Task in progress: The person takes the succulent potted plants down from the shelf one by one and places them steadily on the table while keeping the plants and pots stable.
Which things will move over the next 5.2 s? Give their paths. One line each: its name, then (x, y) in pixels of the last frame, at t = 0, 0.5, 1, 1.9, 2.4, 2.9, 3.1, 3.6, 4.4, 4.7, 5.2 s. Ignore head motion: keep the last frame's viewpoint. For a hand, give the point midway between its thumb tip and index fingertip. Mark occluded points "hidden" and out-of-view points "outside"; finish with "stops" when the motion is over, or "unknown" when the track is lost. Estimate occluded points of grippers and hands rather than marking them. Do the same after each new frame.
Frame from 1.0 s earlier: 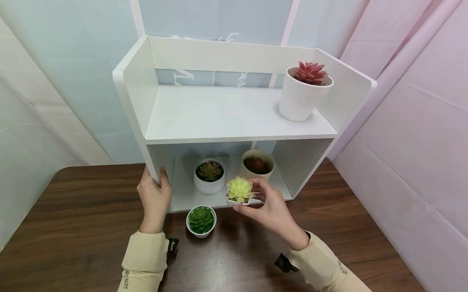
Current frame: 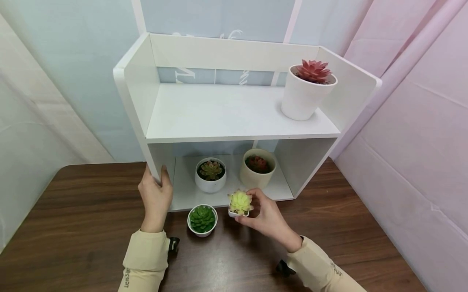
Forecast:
yellow-green succulent in small square white pot: (240, 204) (239, 209) (240, 211) (241, 213) stops
right hand: (244, 210) (243, 215) (244, 217) (245, 219) (245, 220) (245, 221) (245, 221) (245, 221) (247, 219) (253, 216) (258, 206)

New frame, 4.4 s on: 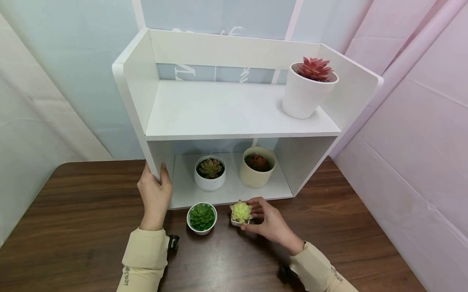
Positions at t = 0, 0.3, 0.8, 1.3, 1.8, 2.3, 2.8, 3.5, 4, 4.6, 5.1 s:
right hand: (247, 217) (252, 214) (258, 205) (267, 194) (277, 179) (278, 167) (285, 150) (299, 126) (313, 110) (320, 102) (319, 94)

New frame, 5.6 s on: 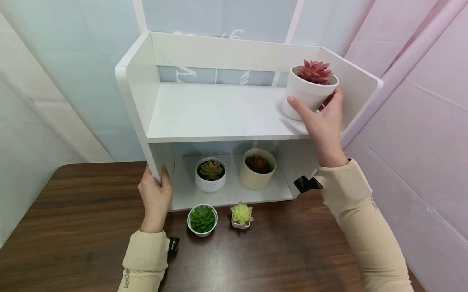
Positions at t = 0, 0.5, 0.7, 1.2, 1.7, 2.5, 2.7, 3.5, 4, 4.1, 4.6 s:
pink-red succulent in tall white pot: (309, 90) (309, 90) (309, 90) (309, 90) (309, 91) (306, 94) (307, 100) (314, 115) (322, 124) (323, 127) (323, 140)
right hand: (314, 85) (313, 85) (313, 84) (313, 85) (313, 85) (309, 90) (310, 95) (314, 112) (322, 121) (324, 124) (324, 138)

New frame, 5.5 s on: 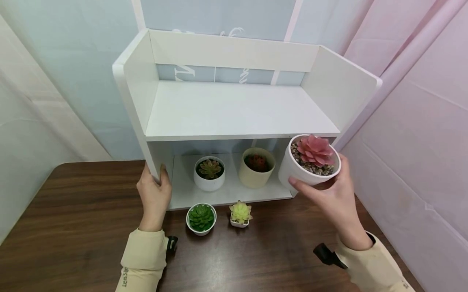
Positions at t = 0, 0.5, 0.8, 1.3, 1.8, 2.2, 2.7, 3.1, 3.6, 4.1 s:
pink-red succulent in tall white pot: (309, 164) (302, 174) (299, 181) (296, 187) (291, 194) (289, 198) (286, 200) stops
right hand: (313, 166) (307, 178) (303, 184) (301, 191) (297, 198) (293, 202) (291, 205) stops

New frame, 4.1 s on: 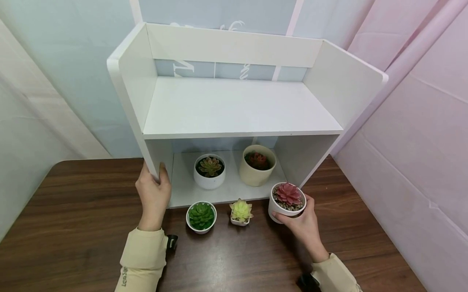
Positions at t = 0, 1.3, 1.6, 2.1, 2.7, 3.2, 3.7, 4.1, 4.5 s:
right hand: (292, 206) (293, 208) (293, 208) (294, 213) (301, 209) (305, 201) (287, 188) (261, 178) (236, 167)

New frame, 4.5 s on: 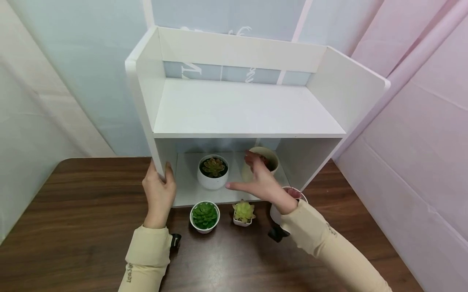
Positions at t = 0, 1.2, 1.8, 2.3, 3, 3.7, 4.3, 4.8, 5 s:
pink-tipped green succulent in rounded white pot: (213, 172) (213, 172) (211, 172) (211, 171) (212, 170) (217, 171) (220, 175) (223, 178) hidden
right hand: (240, 168) (219, 165) (218, 165) (217, 166) (218, 165) (222, 167) (224, 171) (227, 176) unknown

